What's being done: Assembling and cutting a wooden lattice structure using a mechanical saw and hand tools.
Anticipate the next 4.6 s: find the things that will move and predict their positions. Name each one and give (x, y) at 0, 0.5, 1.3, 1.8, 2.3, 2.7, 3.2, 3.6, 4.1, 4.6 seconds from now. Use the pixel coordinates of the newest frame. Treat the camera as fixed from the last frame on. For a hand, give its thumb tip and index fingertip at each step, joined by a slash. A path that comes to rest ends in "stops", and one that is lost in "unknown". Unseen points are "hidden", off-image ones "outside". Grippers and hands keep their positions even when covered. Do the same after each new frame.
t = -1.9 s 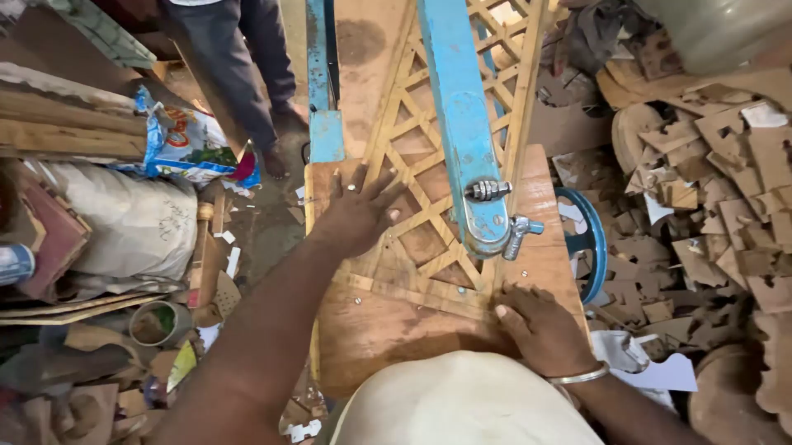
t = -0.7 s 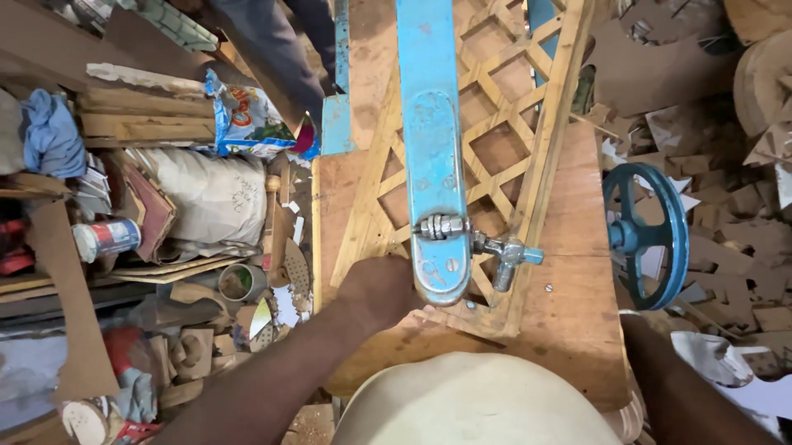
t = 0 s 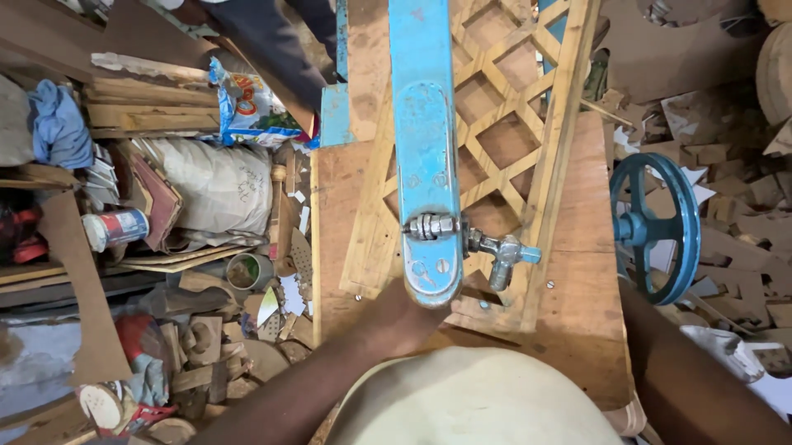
wooden lattice panel: (483, 136) (483, 136) (483, 136) (483, 136) (483, 136) (483, 136) (483, 136) (483, 136) (483, 136) (480, 117)
steel wrench on a string: hidden hidden hidden hidden outside (637, 251) (599, 178) (549, 266) (608, 330) (572, 313)
light blue saw arm: (423, 124) (423, 124) (445, 41) (450, 38) (447, 17) outside outside (456, 12) (431, 16) (452, 53)
blue spoked pulley wheel: (653, 229) (656, 249) (603, 358) stops
left hand: (454, 303)/(453, 294) (382, 230)/(381, 213) (581, 227)/(577, 179) (574, 215)/(538, 185) (588, 197)/(551, 171) (584, 174)/(549, 158) (575, 163)/(543, 151) (545, 145)/(550, 127) (603, 108)/(592, 63) (373, 249)/(370, 238)
right hand: (589, 285)/(579, 276) (606, 265)/(580, 263) unknown

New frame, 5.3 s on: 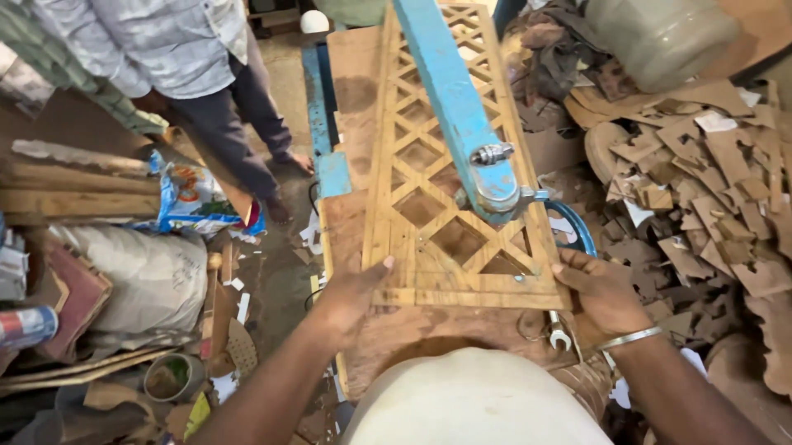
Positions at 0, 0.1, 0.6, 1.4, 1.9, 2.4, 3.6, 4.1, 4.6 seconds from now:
wooden lattice panel: (452, 142) (456, 146) (447, 127) (446, 132) (448, 130) (446, 128) (423, 141) (412, 142) (408, 149)
steel wrench on a string: (557, 326) (557, 326) (557, 326) (557, 326) (557, 326) (557, 326) (542, 298) (493, 325) (487, 324)
left hand: (392, 260)/(398, 258) (403, 267)/(400, 258) (442, 235)/(445, 225) (449, 235)/(453, 226) (445, 233)/(448, 228) (444, 231)/(447, 228) (432, 267)/(432, 257) (426, 277)/(419, 278) (511, 62)/(486, 53)
right hand: (557, 266)/(542, 263) (568, 251)/(553, 250) (491, 269)/(480, 255) (465, 248)/(459, 243) (470, 254)/(467, 237) (459, 246)/(455, 238) (521, 305)/(525, 284) (519, 331)/(518, 311) (497, 213)/(518, 164)

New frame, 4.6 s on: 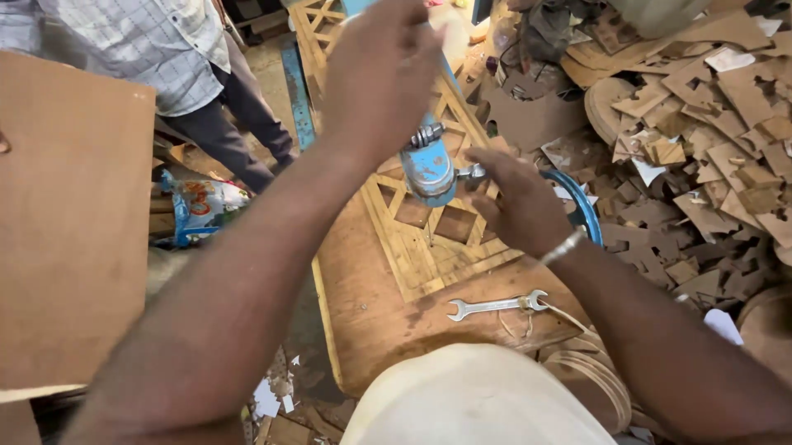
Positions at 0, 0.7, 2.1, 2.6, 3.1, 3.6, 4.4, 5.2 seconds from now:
steel wrench on a string: (497, 305) (497, 305) (497, 305) (497, 305) (497, 305) (497, 305) (497, 305) (626, 239)
light blue saw arm: (396, 80) (427, 29) outside outside outside outside outside outside
left hand: (447, 33)/(423, 26) (494, 134)/(521, 128) (496, 149)/(536, 130) (534, 134)/(551, 122) (547, 148)/(552, 139) (525, 145)/(550, 127) (505, 114)/(508, 106) (498, 95)/(503, 90)
right hand: (473, 195)/(487, 140) (439, 200)/(473, 144) (468, 165)/(465, 144) (478, 153)/(456, 153) (496, 145)/(480, 136) (496, 171)/(477, 166) (503, 194)/(510, 184) (661, 241)/(669, 255)

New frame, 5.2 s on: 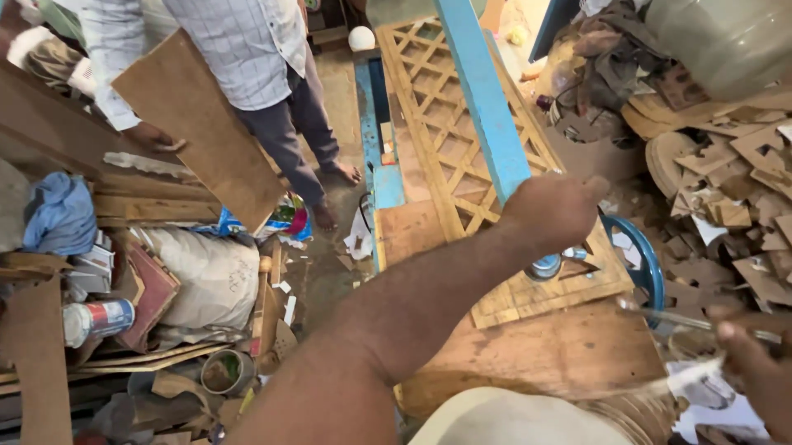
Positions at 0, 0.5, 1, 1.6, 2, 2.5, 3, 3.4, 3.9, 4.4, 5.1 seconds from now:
wooden lattice panel: (480, 161) (480, 161) (480, 161) (480, 161) (480, 161) (480, 161) (480, 174) (449, 177) (352, 201) (319, 298) (324, 298)
steel wrench on a string: (681, 320) (626, 252) (632, 245) (694, 250) hidden hidden hidden hidden hidden hidden hidden
light blue saw arm: (489, 111) (495, 114) (496, 115) (491, 150) stops
blue spoked pulley wheel: (634, 266) (634, 266) (634, 266) (634, 266) (634, 266) (634, 266) (634, 266) (634, 266) (634, 266) (634, 266) (667, 240)
left hand: (586, 203)/(591, 197) (591, 200)/(590, 189) (604, 211)/(598, 204) (466, 207)/(452, 186) (397, 226)/(398, 236) (394, 232)/(375, 228) (465, 287)/(480, 236) (462, 295)/(457, 247) (473, 311)/(447, 273) (484, 284)/(466, 248) (496, 269)/(476, 231)
right hand: (719, 332)/(726, 346) (706, 230)/(687, 225) (677, 196)/(661, 190) (761, 230)/(776, 208) unknown

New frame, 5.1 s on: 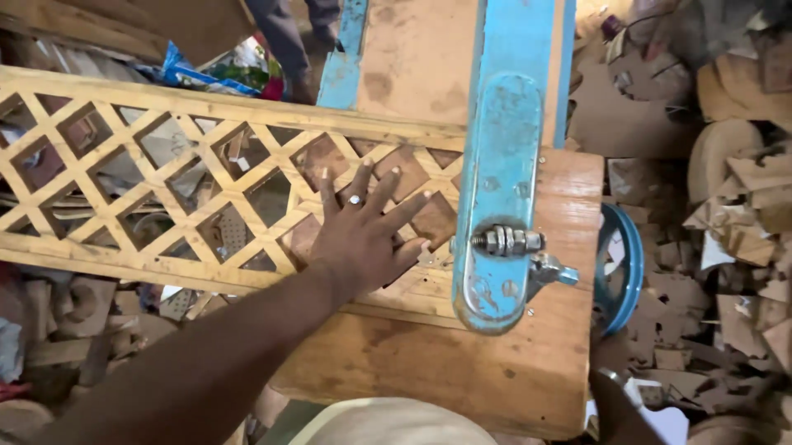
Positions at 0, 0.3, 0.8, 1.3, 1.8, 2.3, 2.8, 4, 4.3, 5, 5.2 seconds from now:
wooden lattice panel: (210, 185) (202, 183) (204, 177) (206, 181) (220, 180) (226, 166) (282, 147) (396, 140) (396, 142) (398, 149) (397, 149)
left hand: (423, 246)/(425, 189) (433, 246)/(436, 190) (430, 246)/(431, 192) (351, 261)/(341, 208) (353, 259)/(343, 204) (354, 260)/(345, 202) (357, 246)/(357, 187) (382, 189)/(410, 142) (383, 188)/(408, 142) (380, 182)/(408, 138) (381, 181)/(409, 137)
right hand: (602, 321)/(618, 324) (656, 261)/(656, 251) (479, 188)/(506, 154) (471, 192)/(501, 149) (483, 191)/(506, 148) (488, 200)/(510, 161) (483, 218)/(518, 176) (497, 231)/(531, 205) (487, 223)/(504, 202) (478, 227)/(519, 203) (478, 228)/(516, 203)

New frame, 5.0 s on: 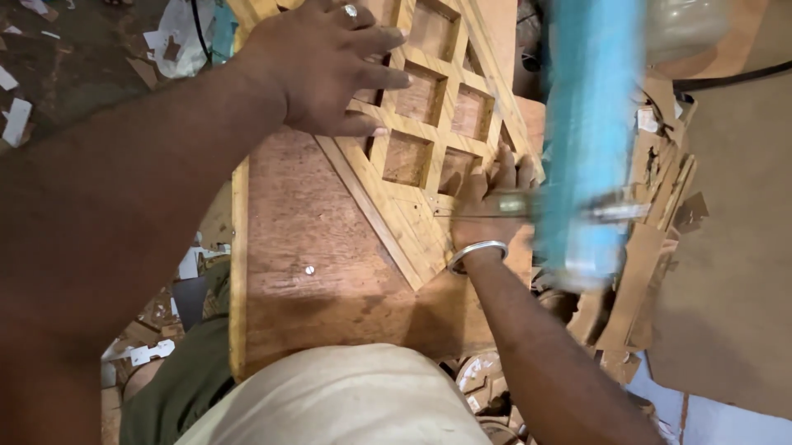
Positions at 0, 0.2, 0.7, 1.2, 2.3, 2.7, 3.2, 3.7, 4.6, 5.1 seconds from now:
wooden lattice panel: (396, 87) (394, 87) (394, 84) (369, 82) (370, 82) (377, 87) (388, 97) stops
left hand: (370, 127)/(400, 73) (371, 126)/(400, 71) (372, 123)/(400, 66) (382, 170)/(389, 110) (384, 155)/(387, 96) (382, 157)/(391, 100) (383, 151)/(392, 92) (387, 142)/(395, 85) (384, 137)/(394, 78) (382, 136)/(393, 75)
right hand: (461, 172)/(504, 146) (460, 173)/(500, 147) (460, 170)/(481, 158) (509, 179)/(508, 150) (481, 172)/(508, 140) (482, 172)/(508, 139) (480, 165)/(513, 138) stops

